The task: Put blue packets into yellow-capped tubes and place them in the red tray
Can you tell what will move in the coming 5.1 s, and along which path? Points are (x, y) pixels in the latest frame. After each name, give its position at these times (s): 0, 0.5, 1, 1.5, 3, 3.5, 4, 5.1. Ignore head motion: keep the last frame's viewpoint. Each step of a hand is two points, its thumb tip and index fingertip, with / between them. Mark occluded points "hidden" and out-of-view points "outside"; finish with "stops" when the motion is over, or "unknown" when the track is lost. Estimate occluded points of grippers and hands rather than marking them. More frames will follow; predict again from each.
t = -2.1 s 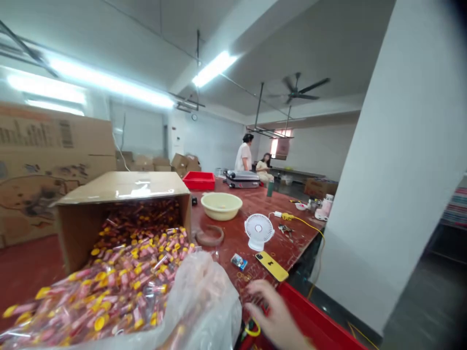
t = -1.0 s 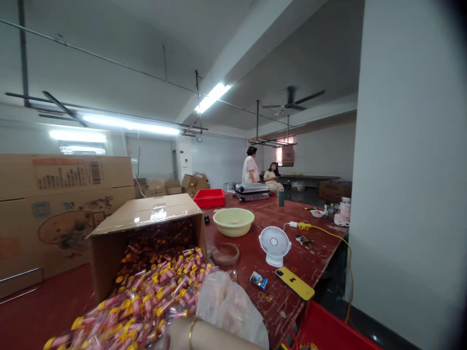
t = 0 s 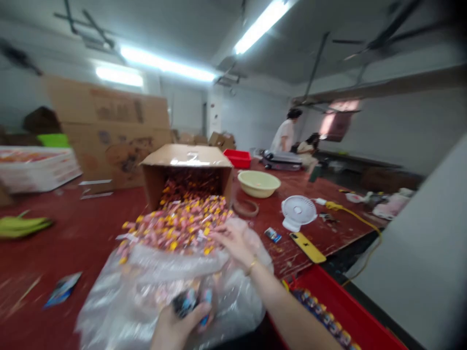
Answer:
stack of blue packets: (191, 304) (205, 307) (209, 310) (210, 309) (233, 316) (243, 305) (196, 293) (201, 322)
yellow-capped pink tube: hidden (229, 270) (237, 264) (219, 287) (324, 300) outside hidden hidden
left hand: (214, 303)/(207, 309) (224, 307)/(217, 314) (229, 317)/(215, 322) (224, 296)/(230, 297) (244, 299)/(244, 294) (260, 306)/(251, 302) (207, 286)/(208, 289) (221, 324)/(215, 328)
right hand: (212, 234)/(213, 234) (233, 258)/(236, 251) (223, 268)/(235, 274) (218, 282)/(224, 270) (312, 318)/(320, 289) outside (295, 293)/(297, 274) (215, 287)/(215, 281)

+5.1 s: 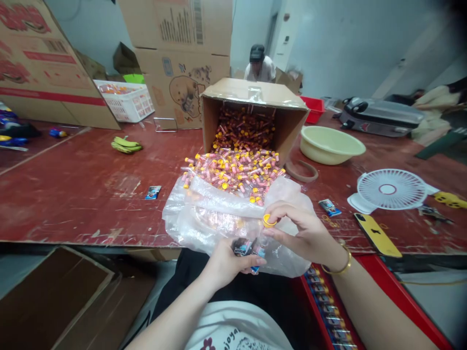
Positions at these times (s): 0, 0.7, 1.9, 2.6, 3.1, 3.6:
stack of blue packets: (247, 250) (244, 241) hidden (261, 249) (251, 243) (240, 238)
yellow-capped pink tube: (266, 223) (257, 247) hidden hidden hidden hidden
left hand: (266, 260)/(258, 259) (259, 234)/(266, 240) unknown
right hand: (269, 232)/(271, 227) (245, 273)/(260, 236) unknown

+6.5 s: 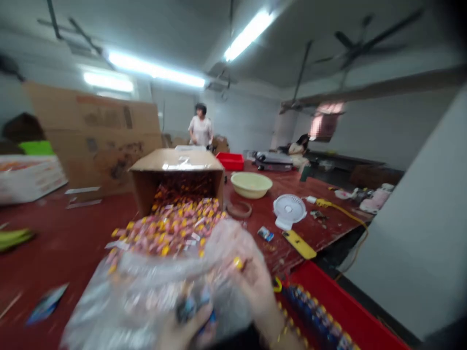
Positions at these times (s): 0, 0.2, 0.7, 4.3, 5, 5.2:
stack of blue packets: (196, 311) (204, 303) (205, 316) hidden (191, 317) (193, 317)
yellow-capped pink tube: (235, 266) (241, 256) (216, 269) hidden hidden hidden
yellow-capped pink tube: hidden hidden hidden hidden (223, 266) (232, 275)
left hand: (216, 290)/(214, 288) (222, 311)/(215, 305) (220, 311)/(218, 302) unknown
right hand: (235, 270)/(241, 268) (237, 263)/(247, 253) (213, 280)/(220, 265) (187, 244)/(188, 238) (226, 258)/(224, 252) (226, 258)/(219, 253)

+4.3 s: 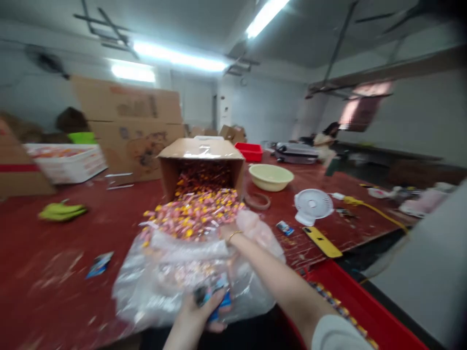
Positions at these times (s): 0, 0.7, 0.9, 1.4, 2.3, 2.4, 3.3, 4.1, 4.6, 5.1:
stack of blue packets: hidden (212, 297) (214, 297) (224, 307) (228, 303) (228, 299) (230, 299) (232, 296) (243, 320) (245, 318)
yellow-capped pink tube: hidden (242, 255) (252, 265) (250, 267) (258, 280) (259, 270) (240, 292) (250, 295) (331, 298) (298, 301)
right hand: (205, 231)/(207, 226) (246, 248)/(243, 242) (246, 248)/(239, 243) (235, 279)/(242, 281) (236, 278)/(243, 284) (240, 263)/(246, 261) (240, 300)/(244, 279) (242, 324)/(249, 286) (313, 299)/(336, 294) (290, 301)/(307, 299)

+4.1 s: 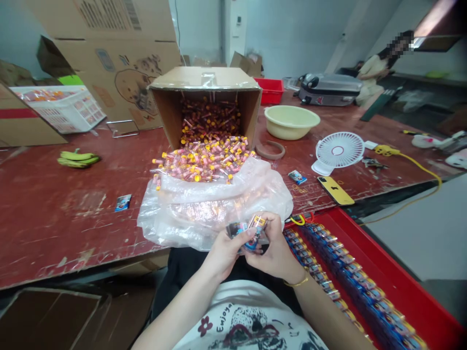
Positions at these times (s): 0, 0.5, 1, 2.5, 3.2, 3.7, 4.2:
stack of blue packets: (238, 231) (248, 248) (250, 246) (206, 232) (214, 231) (219, 233) (225, 232)
yellow-capped pink tube: (256, 231) (333, 236) (298, 235) hidden hidden hidden hidden
yellow-capped pink tube: hidden hidden hidden (220, 194) (228, 231) (237, 229) (300, 240)
left hand: (256, 229)/(258, 233) (257, 237)/(262, 229) (260, 236)/(260, 229) (220, 228)/(219, 232) (228, 222)/(236, 224) (233, 228)/(236, 229) (238, 227)/(238, 221)
right hand: (247, 250)/(256, 224) (315, 236)/(339, 233) (291, 236)/(307, 235) (223, 204)/(224, 194) (218, 254)/(229, 220) (230, 243)/(240, 218) (290, 244)/(308, 241)

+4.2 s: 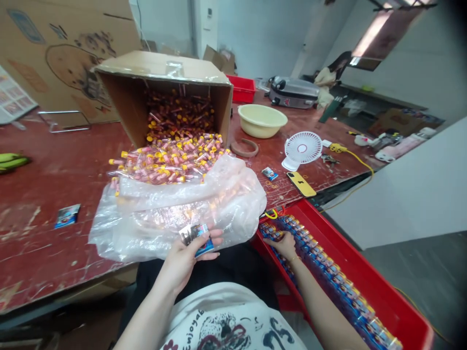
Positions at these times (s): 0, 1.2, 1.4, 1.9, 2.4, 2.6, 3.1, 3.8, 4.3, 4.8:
stack of blue packets: (198, 239) (177, 245) (184, 245) (188, 244) (190, 244) (188, 244) (187, 246) (192, 242) (209, 242) (208, 238)
yellow-capped pink tube: hidden (197, 187) (202, 200) (196, 207) (201, 207) (199, 207) (199, 220) (211, 238) hidden hidden
left hand: (211, 232)/(212, 225) (188, 235)/(196, 234) (193, 235)/(200, 234) (199, 236)/(206, 234) (202, 236)/(207, 238) (203, 237)/(204, 244) (201, 238)/(207, 237) (211, 237)/(213, 237) (219, 235)/(222, 228) (221, 232)/(224, 230)
right hand: (266, 239)/(281, 234) (194, 190)/(198, 175) (200, 204)/(210, 195) (194, 216)/(199, 208) (200, 216)/(203, 209) (200, 217)/(201, 209) (199, 209)/(207, 209) (203, 258)/(210, 228) unknown

